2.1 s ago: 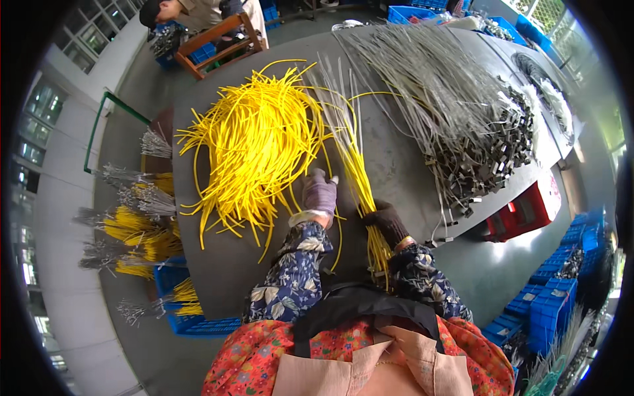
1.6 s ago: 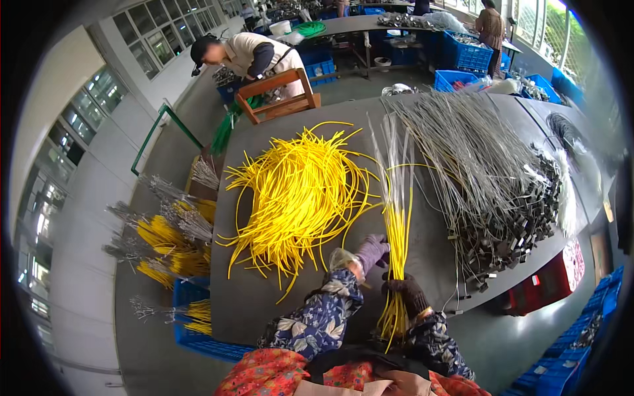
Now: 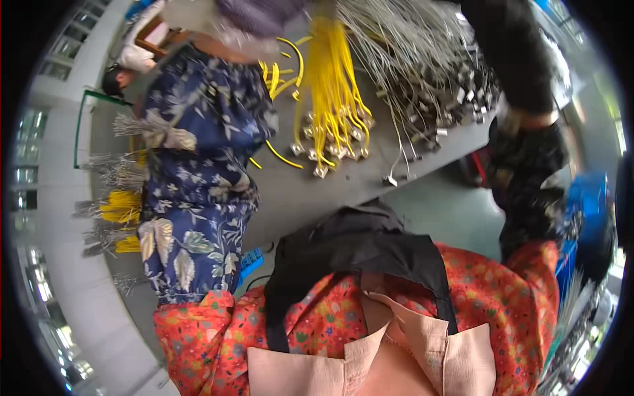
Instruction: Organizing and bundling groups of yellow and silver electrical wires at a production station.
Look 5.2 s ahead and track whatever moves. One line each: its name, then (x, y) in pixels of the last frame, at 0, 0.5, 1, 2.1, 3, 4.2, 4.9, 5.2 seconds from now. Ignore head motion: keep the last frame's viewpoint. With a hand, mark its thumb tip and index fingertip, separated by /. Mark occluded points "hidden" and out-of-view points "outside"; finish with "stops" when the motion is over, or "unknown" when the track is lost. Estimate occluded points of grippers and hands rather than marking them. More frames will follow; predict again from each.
bundle of yellow-sleeved silver wires: hidden hidden (368, 5) outside outside outside outside outside
crumpled white plastic strip: hidden hidden hidden (390, 66) (523, 18) hidden (462, 23) (462, 23)

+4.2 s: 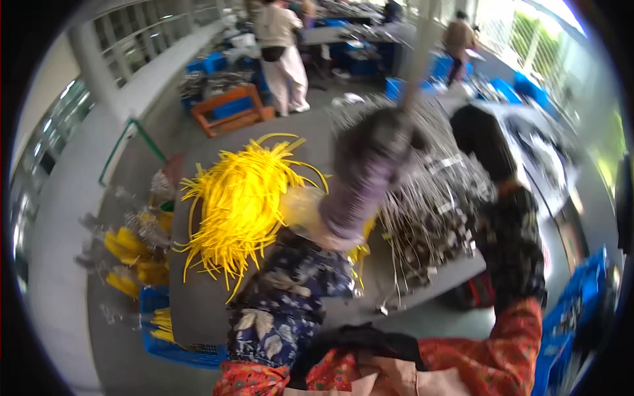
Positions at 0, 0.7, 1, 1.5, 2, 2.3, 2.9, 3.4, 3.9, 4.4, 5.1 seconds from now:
bundle of yellow-sleeved silver wires: (388, 158) (380, 158) (377, 163) (383, 160) (378, 150) (377, 139) (360, 133) (383, 127) (351, 155) (369, 159) (371, 152)
white plastic tie strip: hidden hidden hidden hidden (393, 106) (442, 121) (319, 122) (333, 137) (347, 101) (341, 134) (385, 116)
left hand: (401, 121)/(414, 140) (355, 107)/(395, 102) (343, 117)/(386, 114) (384, 101)/(410, 122) (381, 112)/(402, 102) (401, 108)/(407, 95) (339, 88)/(373, 114) (372, 95)/(404, 131) (313, 69)/(356, 88) (353, 96)/(356, 94) (374, 133)/(366, 110)
right hand: (456, 137)/(450, 138) (472, 185)/(471, 181) (489, 182)/(492, 182) (492, 139)/(489, 134) (463, 135)/(462, 140) (529, 172)/(513, 155) (471, 147)/(473, 141) (371, 87)/(354, 78) (422, 114)/(425, 99) (379, 133)/(375, 106) (385, 97)/(360, 71)

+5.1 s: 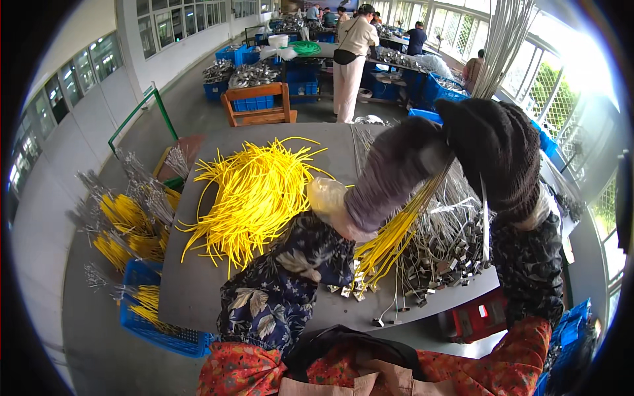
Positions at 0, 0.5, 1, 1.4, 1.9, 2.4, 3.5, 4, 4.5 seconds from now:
bundle of yellow-sleeved silver wires: (441, 173) (428, 171) (436, 180) (457, 178) (460, 186) (465, 186) (399, 153) (354, 183) (44, 313)
white plastic tie strip: (458, 148) (447, 136) (451, 159) (470, 156) (477, 146) (485, 146) (402, 91) hidden hidden
left hand: (448, 159)/(440, 140) (414, 119)/(406, 108) (429, 150)/(426, 138) (457, 194)/(452, 172) (457, 141)/(460, 128) (467, 130)/(484, 122) (369, 74)/(370, 81) (342, 121)/(344, 130) unknown
right hand: (459, 134)/(453, 111) (475, 176)/(487, 169) (456, 162)/(462, 146) (482, 159)/(485, 153) (484, 149)/(485, 126) (493, 155)/(502, 139) (426, 222)/(438, 200) (354, 250)/(353, 225) (325, 292)/(322, 288)

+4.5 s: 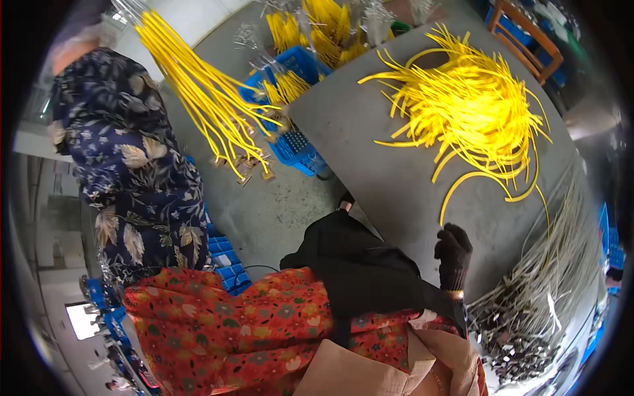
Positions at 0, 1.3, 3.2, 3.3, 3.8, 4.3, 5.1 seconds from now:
handful of yellow sleeves: hidden hidden (490, 149) (479, 126) (489, 157) (488, 188) (509, 178)
right hand: (447, 233)/(447, 227) (412, 229)/(410, 228) (440, 215)/(448, 212) (477, 199)/(466, 181) (467, 240)/(459, 210) (431, 292)/(444, 300) (441, 301)/(440, 299)

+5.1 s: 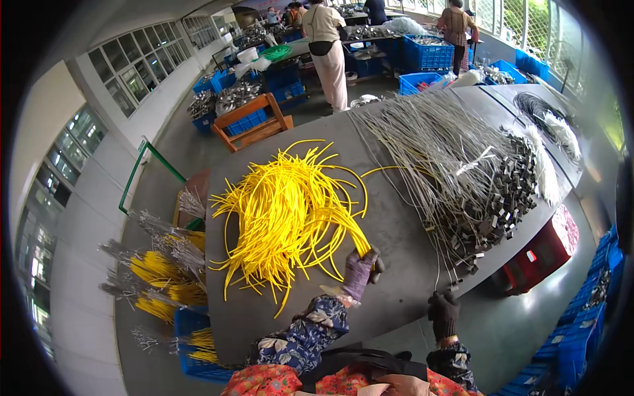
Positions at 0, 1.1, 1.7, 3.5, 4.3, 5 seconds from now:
handful of yellow sleeves: (342, 218) (385, 204) (380, 206) (367, 244) (402, 258) (357, 195)
silver wire with metal terminal: (428, 213) (468, 312) (469, 329) (438, 267) (433, 247) (433, 247)
silver wire with metal terminal: hidden hidden (449, 249) (449, 249) (451, 279) (443, 319)
left hand: (377, 249)/(376, 256) (419, 230)/(418, 232) (410, 224)/(413, 227) (414, 279)/(411, 278) (431, 273)/(434, 275) (385, 197)/(395, 200)
right hand: (438, 294)/(436, 295) outside outside (444, 322)/(438, 323) (448, 374)/(448, 374) outside

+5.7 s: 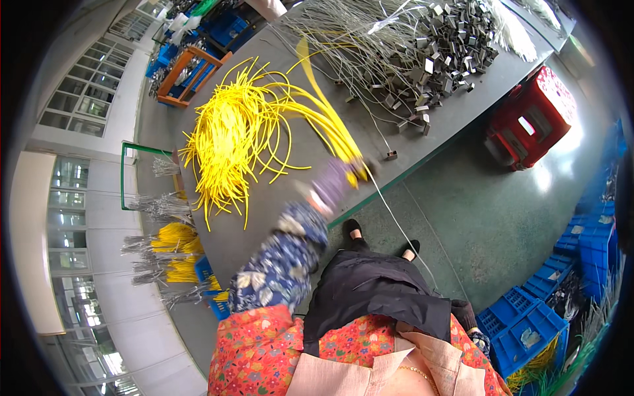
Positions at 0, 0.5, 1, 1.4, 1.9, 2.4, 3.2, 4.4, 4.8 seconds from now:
handful of yellow sleeves: (312, 114) (246, 110) (285, 121) (283, 102) (230, 83) (254, 88) (301, 127) (301, 97) (295, 129)
silver wire with metal terminal: (381, 196) (311, 128) hidden hidden hidden hidden hidden hidden hidden
silver wire with metal terminal: (352, 89) (352, 89) (361, 101) (385, 196) (371, 188) (321, 167) hidden hidden hidden
silver wire with metal terminal: hidden hidden hidden hidden hidden hidden (358, 109) (392, 192) (388, 208)
left hand: (356, 156)/(360, 160) (325, 138)/(330, 142) (343, 153)/(348, 156) (325, 105)/(333, 107) (275, 71)/(289, 72) (284, 119)/(292, 119) (345, 145)/(351, 148) (355, 128)/(365, 130) (325, 137)/(345, 137)
right hand: (447, 307)/(446, 309) (401, 214)/(401, 204) (394, 171)/(397, 173) (456, 327)/(458, 323) (454, 310)/(455, 305) (453, 286)/(456, 284) (413, 146)/(415, 141) (451, 313)/(454, 315) (454, 323)/(458, 325)

